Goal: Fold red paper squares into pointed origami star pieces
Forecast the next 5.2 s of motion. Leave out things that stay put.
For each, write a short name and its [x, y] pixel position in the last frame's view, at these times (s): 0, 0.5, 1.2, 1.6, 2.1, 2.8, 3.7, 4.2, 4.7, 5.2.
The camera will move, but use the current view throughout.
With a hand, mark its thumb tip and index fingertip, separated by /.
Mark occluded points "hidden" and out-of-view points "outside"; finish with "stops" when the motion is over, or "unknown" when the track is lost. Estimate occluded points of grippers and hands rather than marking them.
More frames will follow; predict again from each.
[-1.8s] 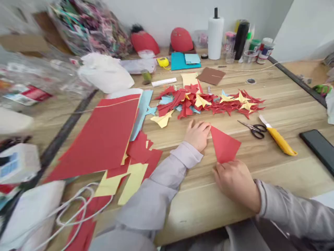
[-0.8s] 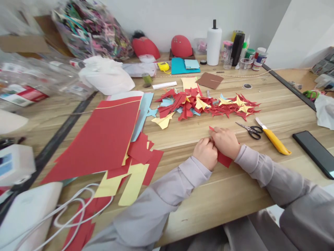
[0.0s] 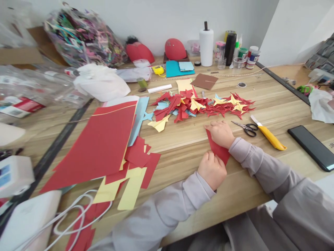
folded red paper piece: [218, 149] [222, 147] [211, 132] [210, 133] [209, 132] [209, 133] [209, 130] stops
left hand: [219, 160]/[218, 161] [230, 167]/[215, 157] [212, 150]/[214, 145] [201, 144]/[205, 144] [204, 138]/[201, 131] [201, 137]/[198, 130] [214, 146]/[214, 139] [213, 147]/[214, 137] stops
right hand: [212, 130]/[205, 127] [221, 124]/[215, 122] [217, 137]/[214, 132] [216, 140]/[213, 138] [214, 135]/[213, 135] [216, 130]/[215, 126] [219, 131]/[212, 129] [221, 131]/[212, 128] stops

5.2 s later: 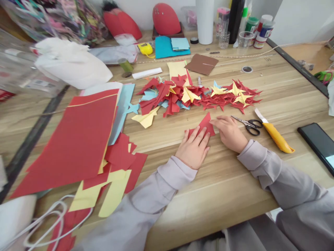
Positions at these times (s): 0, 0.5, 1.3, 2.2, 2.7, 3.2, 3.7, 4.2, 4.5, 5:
left hand: [208, 147]/[210, 133] [212, 151]/[210, 134] [214, 152]/[211, 134] [223, 162]/[211, 140] [223, 161]/[211, 139] [222, 161]/[213, 138] [220, 157]/[209, 133] [217, 155]/[208, 133] [217, 155]/[213, 134] [217, 155]/[212, 134]
right hand: [221, 128]/[208, 123] [216, 128]/[209, 127] [215, 130]/[210, 120] [214, 131]/[210, 128] [214, 131]/[210, 129] [214, 131]/[210, 129] [214, 131]/[209, 129] [220, 127]/[209, 121] stops

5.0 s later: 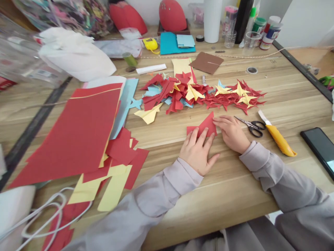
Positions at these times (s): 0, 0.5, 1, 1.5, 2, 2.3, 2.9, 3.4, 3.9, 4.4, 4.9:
left hand: [218, 155]/[215, 133] [219, 155]/[214, 133] [221, 155]/[215, 133] [222, 157]/[215, 133] [222, 158]/[217, 134] [220, 159]/[210, 133] [206, 138]/[207, 133] [204, 134]/[207, 131] [202, 132]/[207, 130] [201, 132]/[208, 129] [196, 128]/[199, 130]
right hand: [223, 129]/[211, 123] [223, 129]/[211, 123] [221, 127]/[211, 122] [222, 128]/[213, 118] [220, 129]/[211, 127] [221, 131]/[213, 133] [213, 140]/[208, 129] [212, 133]/[209, 132] [215, 132]/[211, 130] [215, 135]/[210, 135] [217, 132]/[210, 134]

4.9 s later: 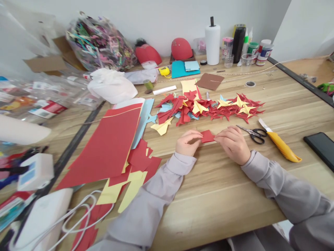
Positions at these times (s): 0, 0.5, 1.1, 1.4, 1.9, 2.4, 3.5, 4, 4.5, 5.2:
left hand: [202, 137]/[204, 138] [203, 141]/[207, 141] [206, 151]/[210, 145] [210, 148]/[210, 146] [210, 148]/[207, 143] [209, 146]/[205, 138] [204, 147]/[202, 135] [209, 150]/[205, 141] [203, 141]/[200, 135] [199, 139]/[203, 134]
right hand: [220, 140]/[214, 142] [224, 137]/[215, 134] [225, 140]/[215, 140] [223, 142]/[213, 142] [219, 144]/[215, 146] [219, 145]/[216, 147] [208, 148]/[207, 145] [211, 153]/[213, 154] [210, 153]/[210, 151] [211, 150]/[210, 149]

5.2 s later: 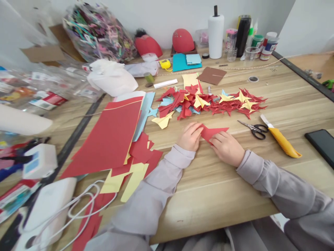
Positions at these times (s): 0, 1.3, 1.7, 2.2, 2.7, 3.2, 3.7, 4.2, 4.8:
folded red paper piece: [211, 133] [208, 146] [209, 149] [218, 149] [216, 144] [213, 151] [210, 146] [213, 154] [220, 141]
left hand: [200, 133]/[204, 128] [207, 136]/[207, 136] [211, 143]/[211, 136] [205, 141]/[206, 130] [198, 130]/[200, 124] [207, 138]/[206, 138] [203, 133]/[201, 133] [212, 145]/[213, 147] [202, 139]/[201, 141]
right hand: [212, 145]/[210, 144] [211, 141]/[216, 142] [211, 144]/[213, 146] [216, 138]/[220, 140] [219, 133]/[222, 135] [215, 141]/[218, 144] [221, 131]/[222, 134] [211, 144]/[217, 149] [222, 126]/[228, 134]

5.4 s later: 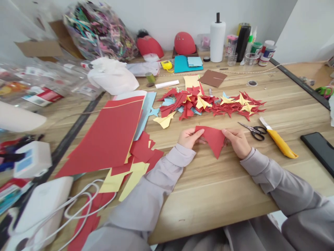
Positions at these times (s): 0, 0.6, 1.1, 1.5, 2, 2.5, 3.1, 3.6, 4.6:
folded red paper piece: [213, 139] [207, 136] [207, 133] [203, 132] [205, 135] [205, 140] [209, 138] [209, 138] [210, 142]
yellow utility knife: [278, 139] [278, 139] [274, 135] [256, 146] [229, 155] [231, 154] [229, 152] [231, 149] [233, 152]
left hand: [206, 131]/[207, 131] [209, 134]/[203, 136] [208, 131]/[201, 121] [206, 132]/[194, 116] [207, 135]/[200, 118] [202, 133]/[203, 129] [209, 139]/[205, 128] [208, 139]/[205, 127] [208, 139]/[211, 131]
right hand: [222, 129]/[223, 140] [218, 138]/[224, 149] [269, 139]/[275, 128] [259, 151]/[252, 140] [237, 161]/[225, 152] [236, 160]/[226, 150] [231, 157]/[223, 149] [234, 154]/[226, 147] [235, 157]/[228, 149]

